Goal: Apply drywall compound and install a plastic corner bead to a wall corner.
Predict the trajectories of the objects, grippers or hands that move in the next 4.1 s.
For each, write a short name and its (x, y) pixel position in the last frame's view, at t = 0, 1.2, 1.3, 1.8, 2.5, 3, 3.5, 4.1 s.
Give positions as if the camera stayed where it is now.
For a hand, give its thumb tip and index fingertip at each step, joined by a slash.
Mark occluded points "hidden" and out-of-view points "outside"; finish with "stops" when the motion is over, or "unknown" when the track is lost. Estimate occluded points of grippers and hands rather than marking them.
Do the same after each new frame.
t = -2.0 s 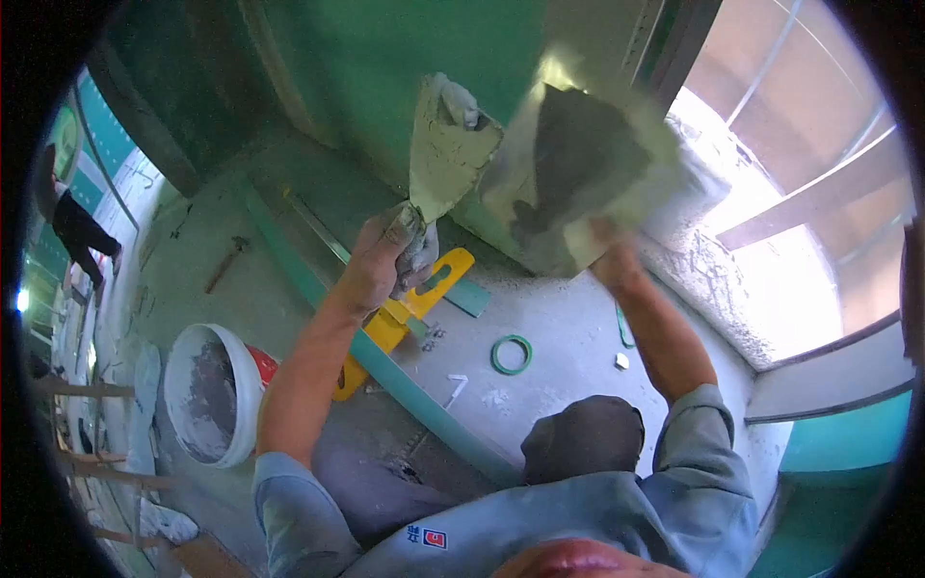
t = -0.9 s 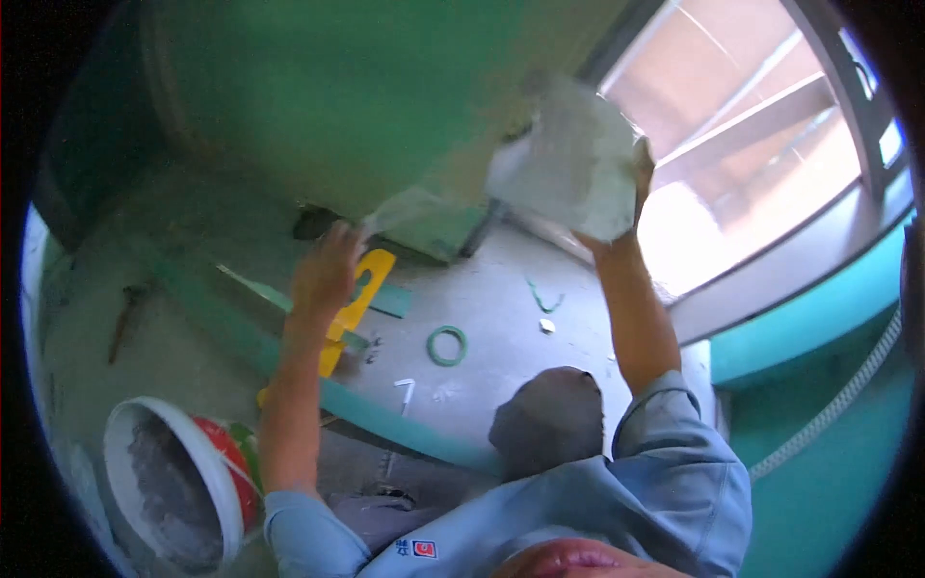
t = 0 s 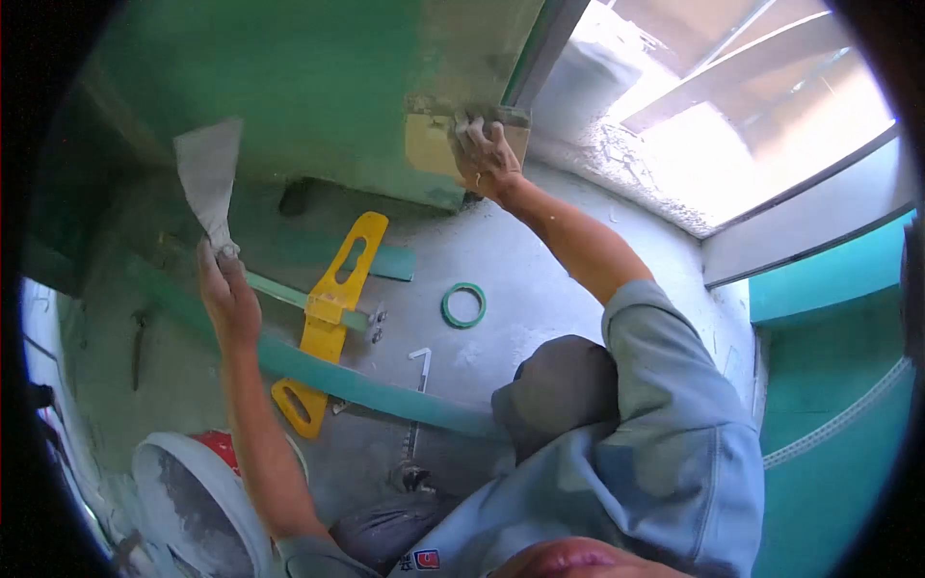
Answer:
metal putty knife: (211, 191) (281, 147) (297, 127) (329, 191) (235, 183) (286, 226) (245, 266) hidden
wide flat plastering trowel: (462, 140) (585, 54) (522, 77) hidden (489, 73) (564, 117) (500, 192) (237, 262)
left hand: (228, 254)/(222, 237) (283, 208)/(307, 224) (309, 204)/(326, 194) (330, 219)/(323, 189) (248, 251)/(238, 227) (279, 247)/(291, 242) (217, 293)/(253, 280) (202, 568)/(203, 560)
right hand: (459, 173)/(455, 130) (628, 80)/(554, 49) (611, 68)/(503, 62) unknown

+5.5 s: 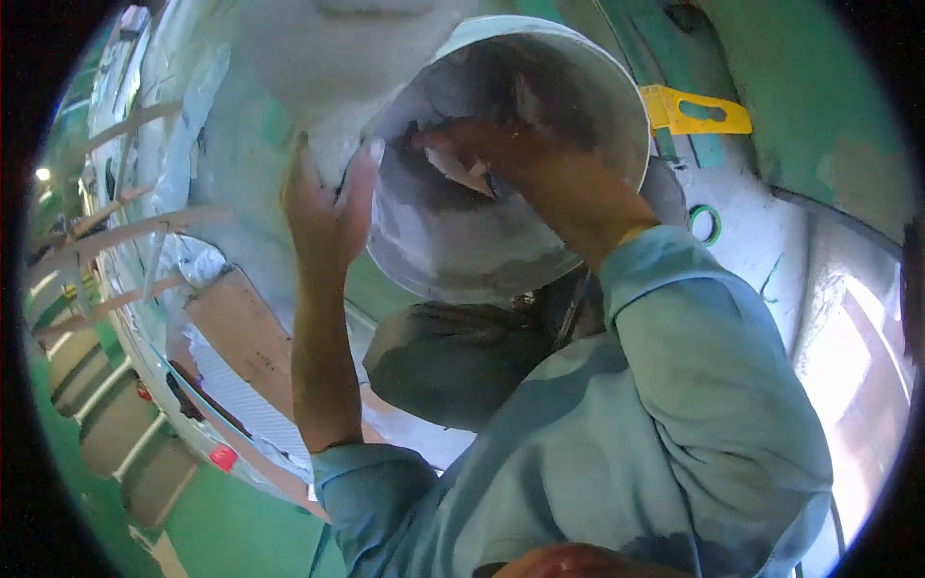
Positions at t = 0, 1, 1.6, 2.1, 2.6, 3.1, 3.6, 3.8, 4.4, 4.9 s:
metal putty knife: (460, 168) (218, 174) (244, 132) (223, 91) (370, 67) hidden hidden hidden hidden hidden
wide flat plastering trowel: (347, 65) outside outside (185, 170) (238, 276) (242, 202) (247, 183) (249, 192) (244, 190) (257, 185)
left hand: (364, 148)/(333, 117) (245, 216)/(264, 204) (288, 188)/(317, 145) (239, 168)/(237, 137) (218, 314)/(220, 292) (279, 184)/(215, 220) (292, 173)/(218, 199) (291, 182)/(225, 208) (274, 183)/(224, 207) (304, 182)/(241, 198)
right hand: (401, 175)/(410, 160) (457, 19)/outside outside (311, 130)/(325, 152) (415, 40)/(419, 27) (414, 92)/(418, 83) (435, 157)/(435, 155) (441, 142)/(443, 139) (444, 93)/(437, 92) (417, 124)/(404, 122)

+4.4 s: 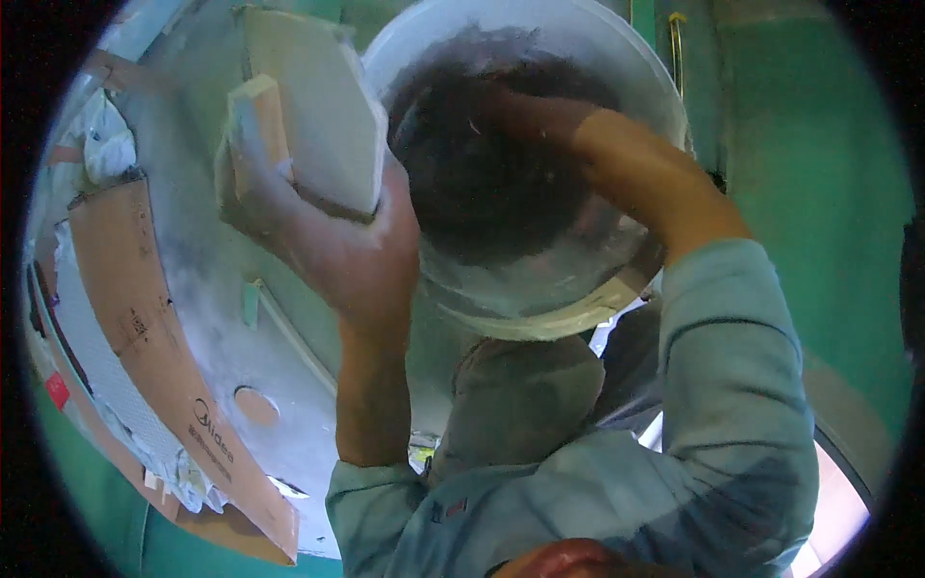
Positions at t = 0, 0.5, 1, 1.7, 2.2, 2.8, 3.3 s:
metal putty knife: hidden hidden (473, 178) (883, 262) (789, 297) (821, 342) (683, 361)
wide flat plastering trowel: (311, 113) (325, 117) (322, 124) (751, 284) (777, 351) (778, 401) (745, 343)
left hand: (369, 141)/(250, 118) (401, 167)/(289, 121) (393, 141)/(281, 110) (658, 136)/(745, 97) (788, 298)/(811, 255) (804, 364)/(816, 345) (770, 321)/(770, 286)
right hand: (513, 133)/(503, 124) (478, 150)/(464, 137) (496, 155)/(512, 133) (845, 331)/(854, 296) (782, 334)/(805, 323) (777, 367)/(806, 362) (661, 386)/(668, 373)

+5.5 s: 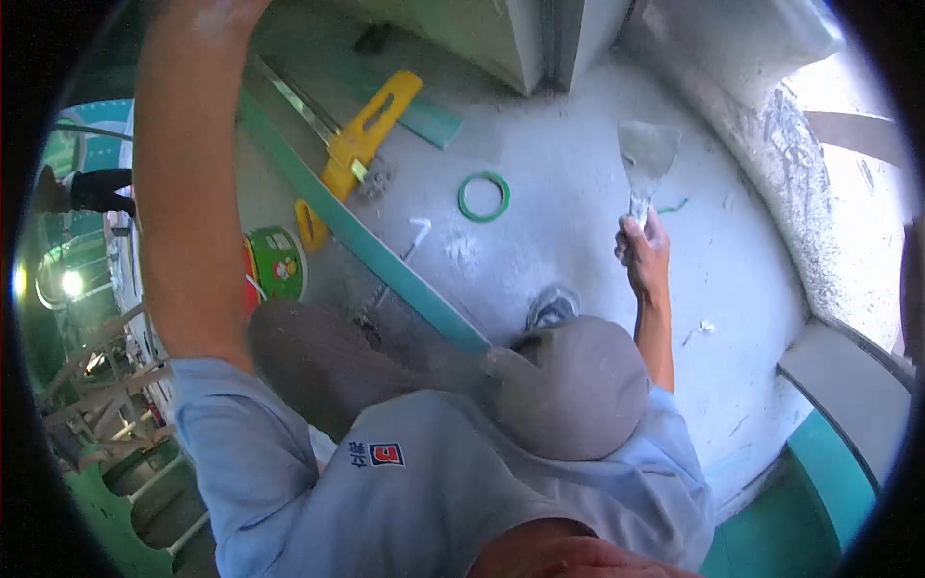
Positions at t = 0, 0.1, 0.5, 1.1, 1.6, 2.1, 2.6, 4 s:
metal putty knife: (645, 166) (648, 169) (657, 181) (609, 253) (627, 282) stops
wide flat plastering trowel: hidden (154, 16) (397, 96) (568, 200) (584, 225) stops
right hand: (629, 217)/(627, 213) (634, 217)/(631, 215) (661, 233)/(645, 228) (619, 292)/(604, 298) (626, 321)/(635, 313) (619, 546)/(618, 535) outside unknown

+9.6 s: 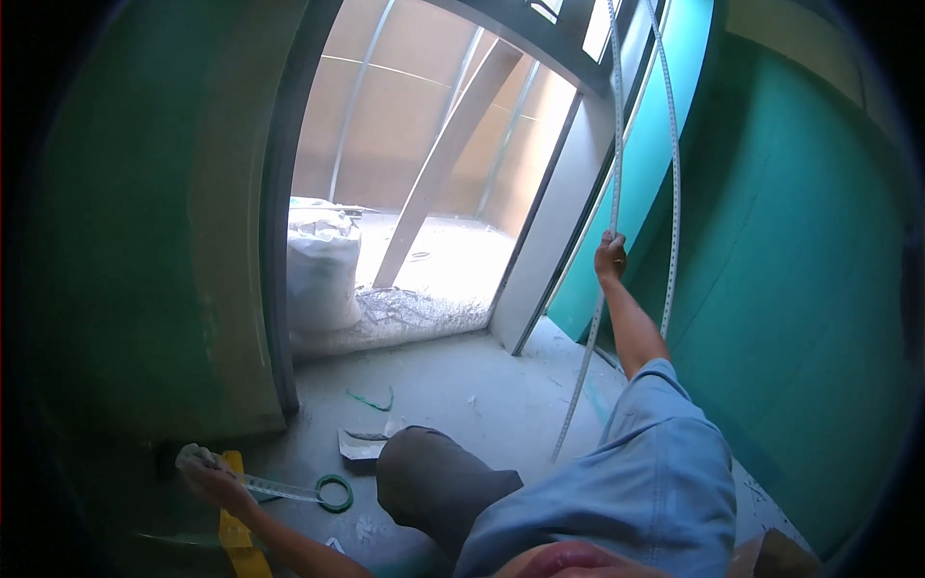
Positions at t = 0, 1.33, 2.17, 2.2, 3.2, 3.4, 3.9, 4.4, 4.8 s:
long white perforated corner bead: (614, 217) (546, 316) hidden hidden hidden hidden hidden hidden hidden
short white perforated corner bead: (272, 488) (328, 443) (337, 431) (339, 432) (362, 442) (369, 443) (381, 447) (375, 450) (367, 445)
left hand: (197, 452)/(188, 450) (289, 428)/(273, 434) (295, 451)/(288, 445) (296, 452)/(289, 446) (306, 471)/(303, 462) (310, 476)/(308, 467) (315, 483)/(313, 473) (307, 478)/(305, 466) (302, 458)/(296, 460)
right hand: (608, 231)/(612, 236) (355, 419)/(337, 398) (321, 433)/(329, 454) (321, 433)/(329, 454) (333, 450)/(351, 463) (341, 455)/(357, 468) (346, 464)/(361, 476) (337, 457)/(356, 466) (324, 450)/(339, 464)

